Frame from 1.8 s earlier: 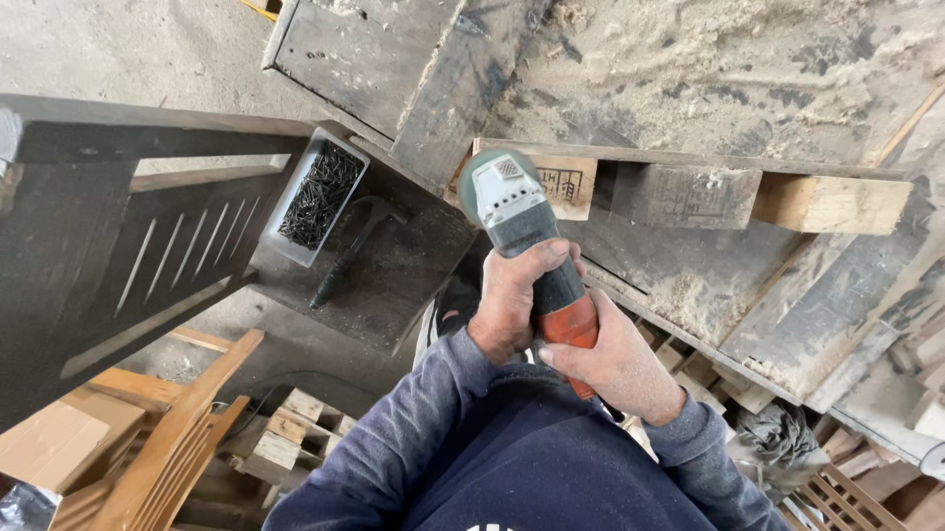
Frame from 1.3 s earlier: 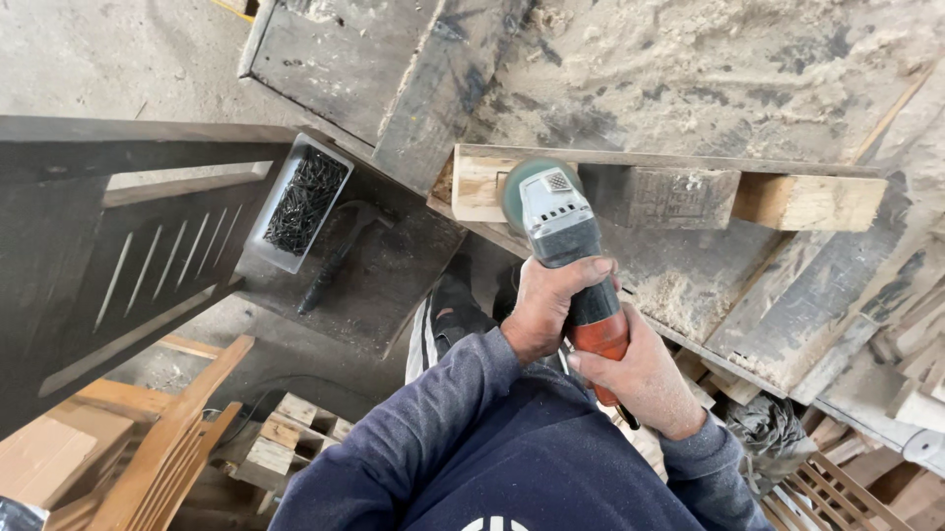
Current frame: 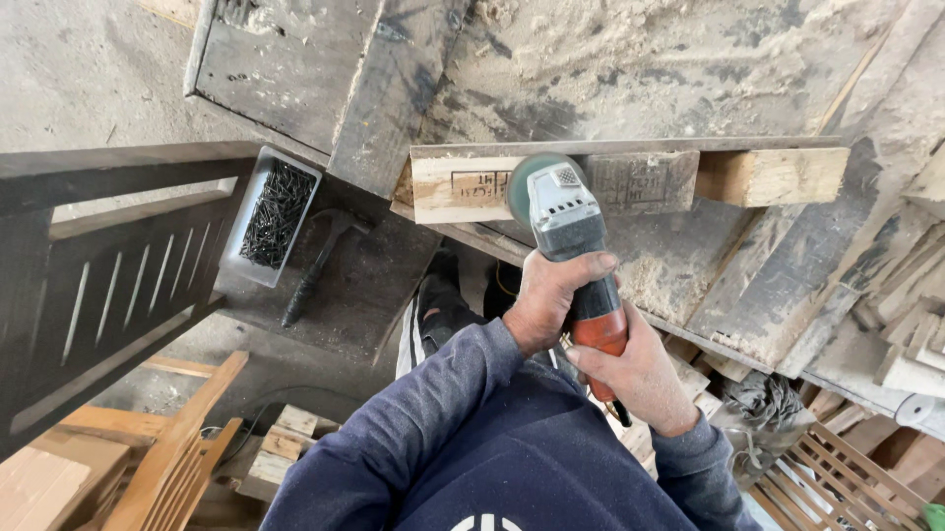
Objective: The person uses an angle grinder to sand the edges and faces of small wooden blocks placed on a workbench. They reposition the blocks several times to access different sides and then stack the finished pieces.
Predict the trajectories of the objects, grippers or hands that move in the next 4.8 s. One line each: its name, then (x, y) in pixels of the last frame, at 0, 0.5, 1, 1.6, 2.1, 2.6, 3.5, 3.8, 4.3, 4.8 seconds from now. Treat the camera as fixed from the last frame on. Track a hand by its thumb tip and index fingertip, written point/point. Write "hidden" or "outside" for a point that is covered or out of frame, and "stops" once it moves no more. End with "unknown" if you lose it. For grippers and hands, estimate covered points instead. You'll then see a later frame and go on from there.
orange and grey angle grinder: (577, 265) (515, 268) (511, 274) (545, 275) (530, 275) (522, 270) (510, 286) (504, 275) (491, 291) (472, 304)
left hand: (606, 259)/(603, 256) (534, 260)/(542, 253) (529, 273)/(534, 262) (573, 274)/(570, 266) (556, 272)/(558, 269) (548, 269)/(551, 268) (532, 275)/(533, 268) (525, 272)/(527, 262) (511, 281)/(511, 270) (491, 297)/(498, 288)
right hand: (573, 353)/(589, 319) (530, 358)/(539, 313) (530, 365)/(546, 317) (550, 365)/(564, 334) (539, 365)/(552, 323) (534, 368)/(548, 330) (519, 371)/(530, 336) (515, 367)/(532, 334) (505, 378)/(518, 343) (499, 391)/(509, 342)

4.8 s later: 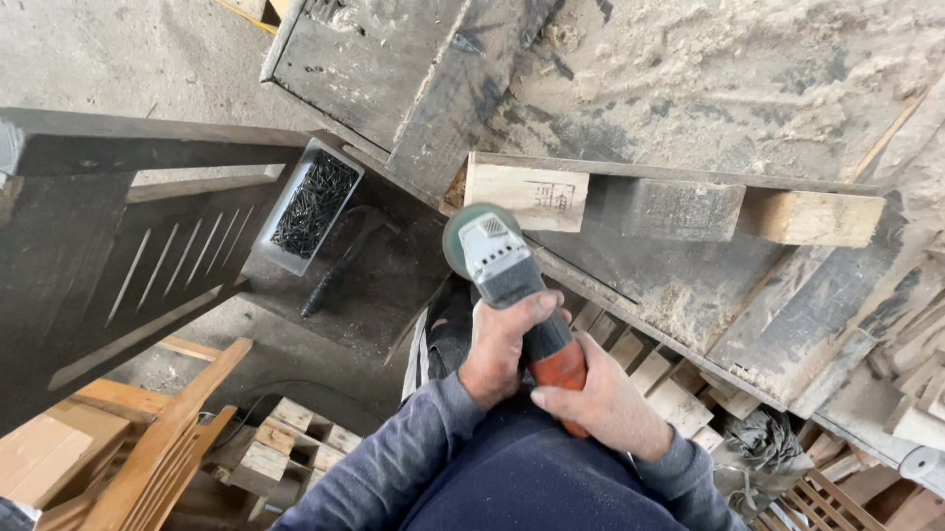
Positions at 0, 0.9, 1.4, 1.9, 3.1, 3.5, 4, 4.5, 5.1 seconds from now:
orange and grey angle grinder: (520, 305) (627, 298) (568, 309) (592, 293) (597, 291) (589, 295) (573, 283) (563, 275) (568, 271)
left hand: (546, 299)/(549, 292) (658, 307)/(652, 301) (602, 305)/(598, 299) (624, 297)/(621, 296) (628, 292)/(626, 288) (623, 289)/(620, 281) (605, 284)/(607, 279) (595, 277)/(596, 276) (597, 280)/(597, 279)
right hand: (537, 394)/(547, 348) (607, 383)/(624, 354) (572, 398)/(581, 359) (586, 386)/(597, 356) (595, 380)/(601, 354) (589, 382)/(599, 351) (578, 377)/(586, 344) (568, 368)/(579, 338) (570, 367)/(583, 336)

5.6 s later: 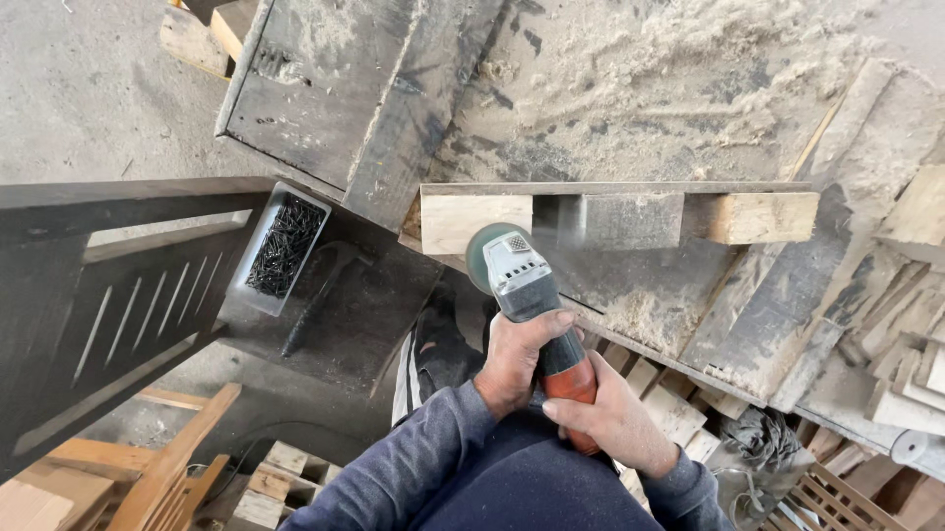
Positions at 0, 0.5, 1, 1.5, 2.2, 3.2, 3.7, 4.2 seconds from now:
orange and grey angle grinder: (539, 322) (557, 303) (539, 309) (552, 318) (540, 326) (599, 318) (642, 324) (664, 320)
left hand: (563, 303)/(562, 297) (582, 303)/(579, 295) (561, 304)/(573, 306) (581, 326)/(581, 312) (560, 324)/(559, 311) (632, 319)/(630, 316) (681, 325)/(669, 317) (704, 322)/(689, 312)
right hand: (549, 397)/(556, 358) (561, 389)/(572, 363) (553, 398)/(564, 353) (553, 411)/(571, 364) (555, 407)/(566, 366) (596, 400)/(610, 365) (631, 399)/(643, 369) (652, 392)/(661, 362)

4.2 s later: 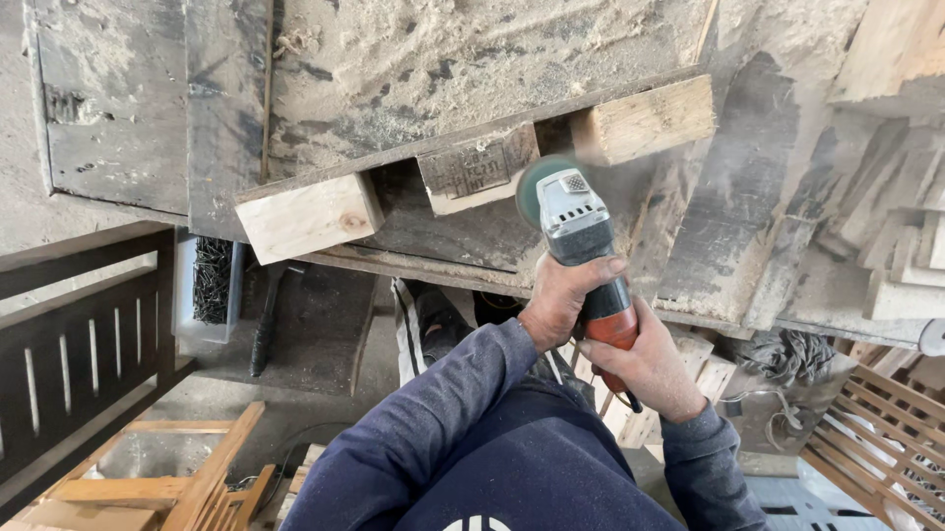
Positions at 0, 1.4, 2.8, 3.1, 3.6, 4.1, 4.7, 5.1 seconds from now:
orange and grey angle grinder: (588, 267) (581, 262) (556, 268) (546, 275) (531, 290) (539, 264) (507, 263) (495, 252)
left hand: (619, 265)/(611, 253) (606, 253)/(603, 244) (583, 274)/(580, 267) (573, 277)/(570, 265) (551, 274)/(556, 266) (568, 276)/(569, 270) (530, 264)/(529, 257) (519, 256)/(527, 253)
right hand: (586, 348)/(601, 311) (584, 341)/(598, 303) (567, 362)/(582, 327) (560, 366)/(580, 324) (550, 372)/(562, 325) (562, 363)/(574, 324) (537, 351)/(550, 317) (528, 348)/(540, 311)

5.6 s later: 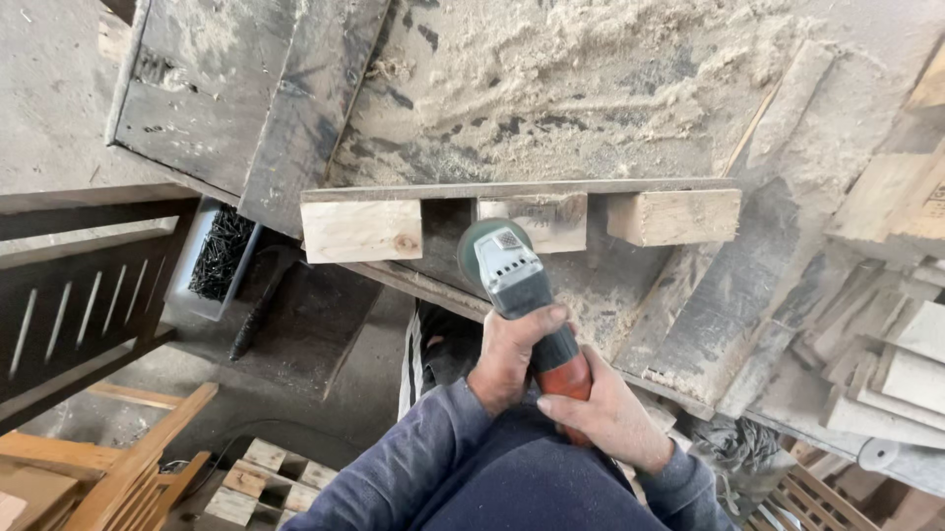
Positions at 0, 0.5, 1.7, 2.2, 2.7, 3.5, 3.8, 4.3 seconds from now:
orange and grey angle grinder: (529, 316) (558, 304) (549, 301) (627, 292) (574, 296) (590, 294) (522, 304) (611, 292)
left hand: (554, 303)/(554, 296) (585, 303)/(584, 296) (569, 299)/(573, 289) (659, 296)/(654, 288) (595, 295)/(599, 284) (615, 297)/(614, 284) (540, 310)/(544, 290) (639, 292)/(642, 291)
right hand: (544, 395)/(553, 350) (563, 388)/(573, 349) (560, 384)/(579, 350) (614, 373)/(635, 349) (578, 377)/(600, 341) (585, 376)/(608, 349) (540, 395)/(557, 354) (604, 377)/(621, 346)

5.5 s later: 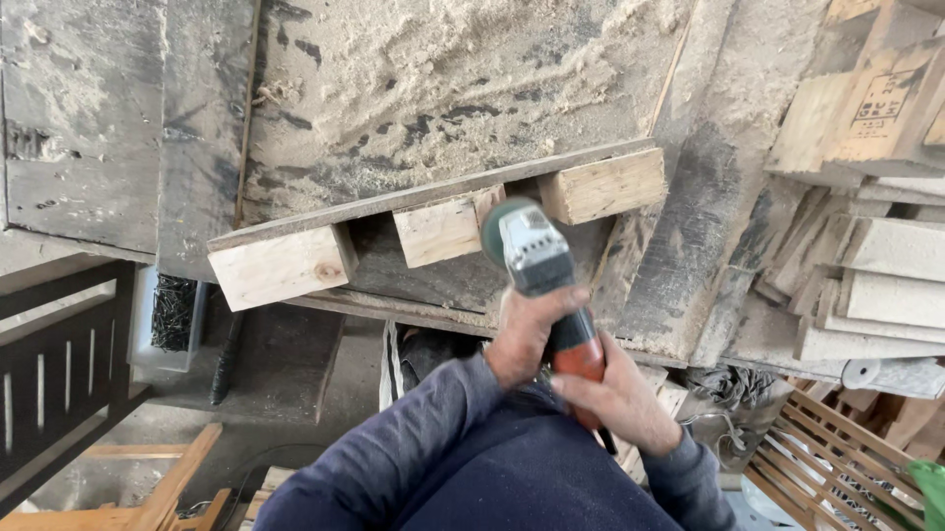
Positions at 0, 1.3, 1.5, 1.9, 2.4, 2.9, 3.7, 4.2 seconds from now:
orange and grey angle grinder: (551, 298) (541, 284) (534, 306) (499, 301) (511, 294) (519, 307) (529, 280) (530, 274)
left hand: (579, 295)/(568, 281) (571, 292)/(569, 289) (562, 298)/(555, 284) (524, 299)/(526, 294) (534, 293)/(538, 286) (544, 299)/(543, 292) (557, 280)/(555, 274) (551, 271)/(557, 270)
right hand: (555, 381)/(568, 351) (548, 376)/(562, 344) (540, 386)/(552, 345) (518, 390)/(528, 350) (524, 383)/(543, 348) (529, 388)/(540, 344) (545, 366)/(551, 328) (550, 358)/(561, 328)

